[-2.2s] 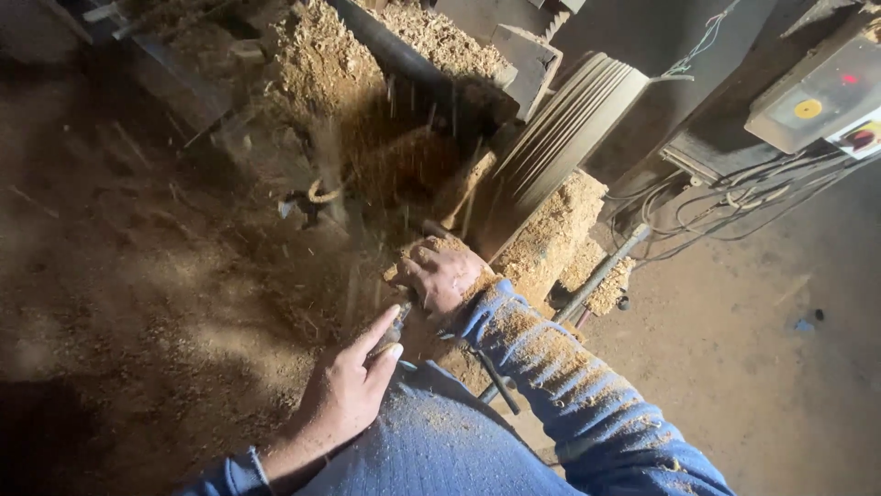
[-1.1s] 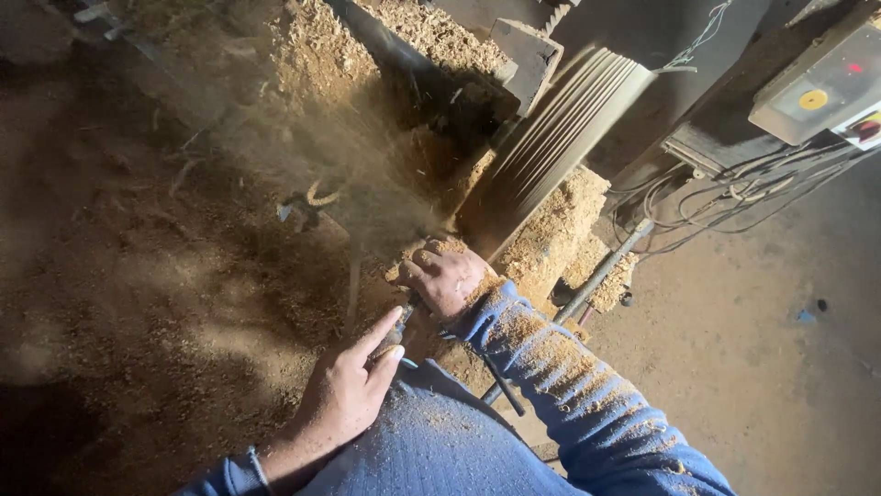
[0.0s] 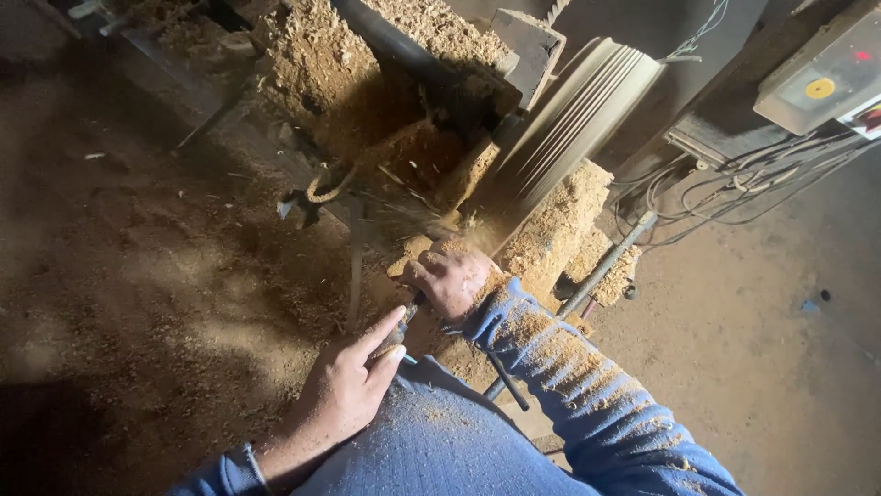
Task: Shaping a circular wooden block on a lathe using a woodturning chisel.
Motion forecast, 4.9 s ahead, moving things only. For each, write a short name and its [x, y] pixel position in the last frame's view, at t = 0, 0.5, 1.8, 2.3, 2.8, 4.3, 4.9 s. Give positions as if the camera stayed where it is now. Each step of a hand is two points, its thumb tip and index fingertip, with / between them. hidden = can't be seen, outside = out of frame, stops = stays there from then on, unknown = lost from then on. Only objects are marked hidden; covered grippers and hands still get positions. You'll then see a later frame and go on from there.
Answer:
right hand: [414, 268]/[425, 263] [408, 256]/[406, 255] [417, 257]/[414, 238] [405, 258]/[413, 256] [404, 256]/[403, 253] [402, 251]/[401, 253] [410, 271]/[398, 250]

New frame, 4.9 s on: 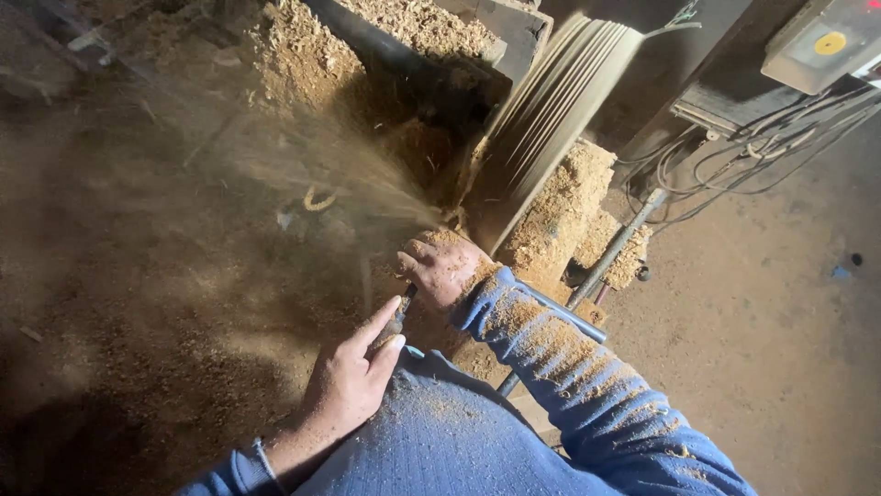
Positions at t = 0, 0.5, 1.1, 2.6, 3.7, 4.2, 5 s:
right hand: [412, 272]/[398, 252] [419, 271]/[399, 254] [402, 253]/[410, 245] [403, 262]/[393, 249] [400, 258]/[393, 250] [398, 253]/[391, 248] [391, 245]/[394, 246]

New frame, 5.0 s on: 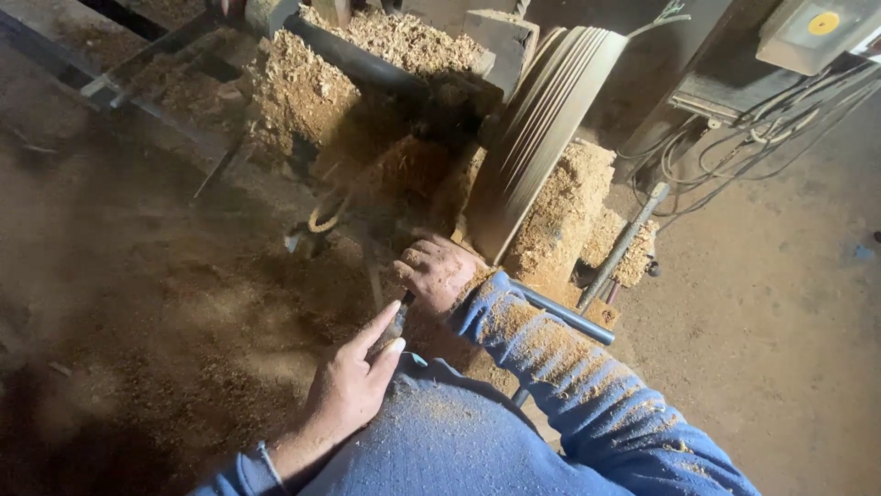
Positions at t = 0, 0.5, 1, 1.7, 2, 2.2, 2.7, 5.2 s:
woodturning chisel with wooden handle: [405, 304] [403, 304] [404, 305] [400, 383] [406, 422] [394, 428] [456, 433] [605, 287]
left hand: [398, 347]/[395, 305] [395, 345]/[392, 303] [398, 344]/[392, 303] [390, 424]/[385, 383] [376, 467]/[379, 430] [361, 459]/[367, 424] [311, 427]/[337, 384] [329, 424]/[321, 427]
right hand: [394, 261]/[397, 262] [403, 273]/[393, 264] [407, 280]/[393, 260] [415, 331]/[405, 327] [438, 381]/[432, 367] [413, 421]/[428, 384] [459, 456]/[467, 461] [540, 382]/[541, 370]

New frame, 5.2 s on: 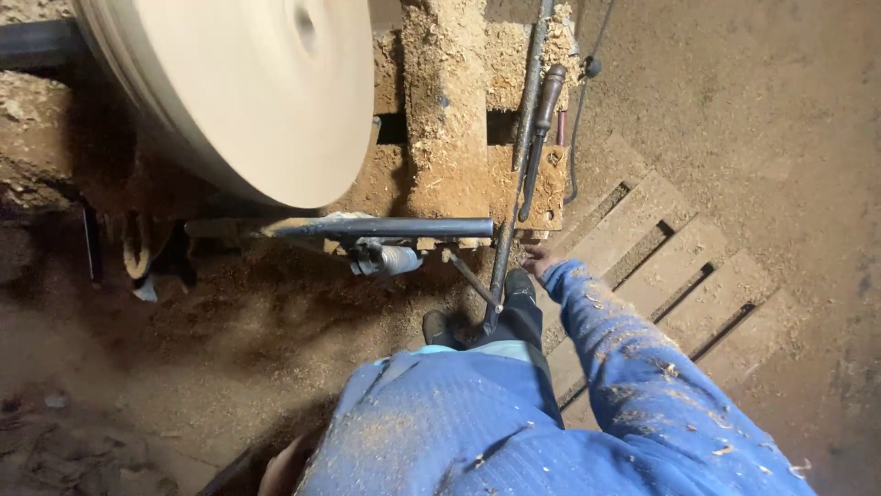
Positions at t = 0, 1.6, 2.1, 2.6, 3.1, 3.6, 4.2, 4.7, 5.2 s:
coil-spring shock absorber lever: [385, 258] [385, 276] [398, 303] [412, 335] [143, 458] [146, 294] [257, 244] stops
thin metal clamp handle: [472, 280] [472, 280] [472, 280] [472, 280] hidden hidden [443, 277] [408, 284] [315, 324]
right hand: [523, 266]/[522, 252] [357, 299]/[366, 278] unknown

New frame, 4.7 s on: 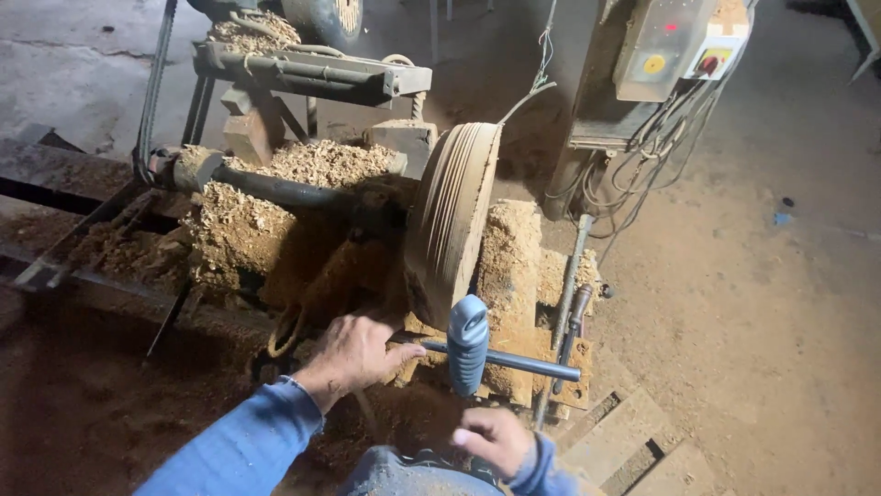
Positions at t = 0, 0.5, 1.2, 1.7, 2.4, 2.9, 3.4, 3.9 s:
T-shaped metal tool rest: [485, 355] [485, 355] [454, 345] [442, 336] [444, 337] [447, 344] [438, 342] [450, 354]
thin metal clamp handle: [482, 417] [423, 426] [412, 419] [412, 419] [412, 419] [412, 419] [412, 419] [443, 410]
left hand: [424, 349]/[373, 358] [418, 350]/[376, 357] [395, 353]/[360, 361] [395, 344]/[371, 322] [395, 340]/[376, 320] [392, 346]/[357, 357] stops
right hand: [454, 433]/[469, 447] [425, 464]/[413, 437] [486, 373]/[511, 379] [471, 374]/[499, 382] [468, 375]/[502, 382] [472, 372]/[506, 376] [470, 384]/[479, 363] [414, 431]/[414, 417]

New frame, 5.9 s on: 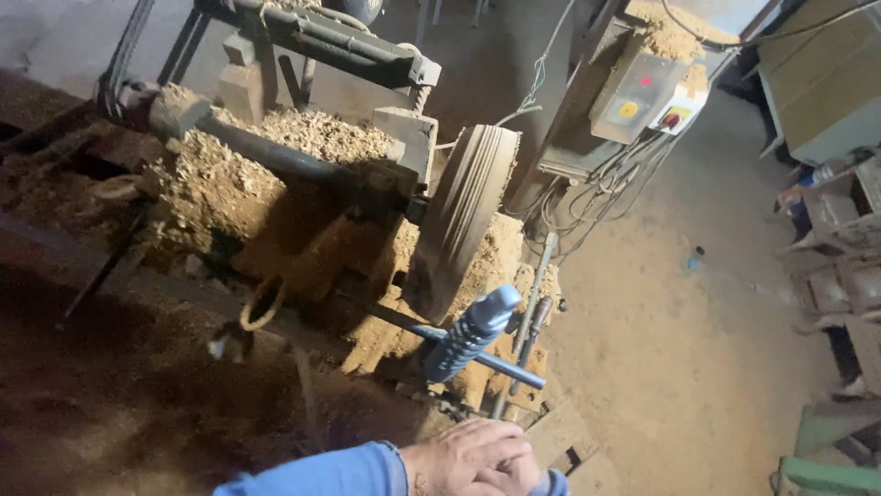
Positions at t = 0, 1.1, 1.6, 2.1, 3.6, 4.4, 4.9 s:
coil-spring shock absorber lever: [468, 335] outside [430, 482] [448, 480] [446, 473] [492, 452] [483, 456]
left hand: [501, 488]/[525, 447] [360, 327]/[337, 335] [359, 328]/[335, 335] [357, 314]/[343, 323] [372, 315]/[366, 313] [385, 308]/[373, 296] [386, 303]/[374, 299]
right hand: [473, 468]/[481, 442] outside/[448, 490] outside outside outside outside/[543, 489] outside

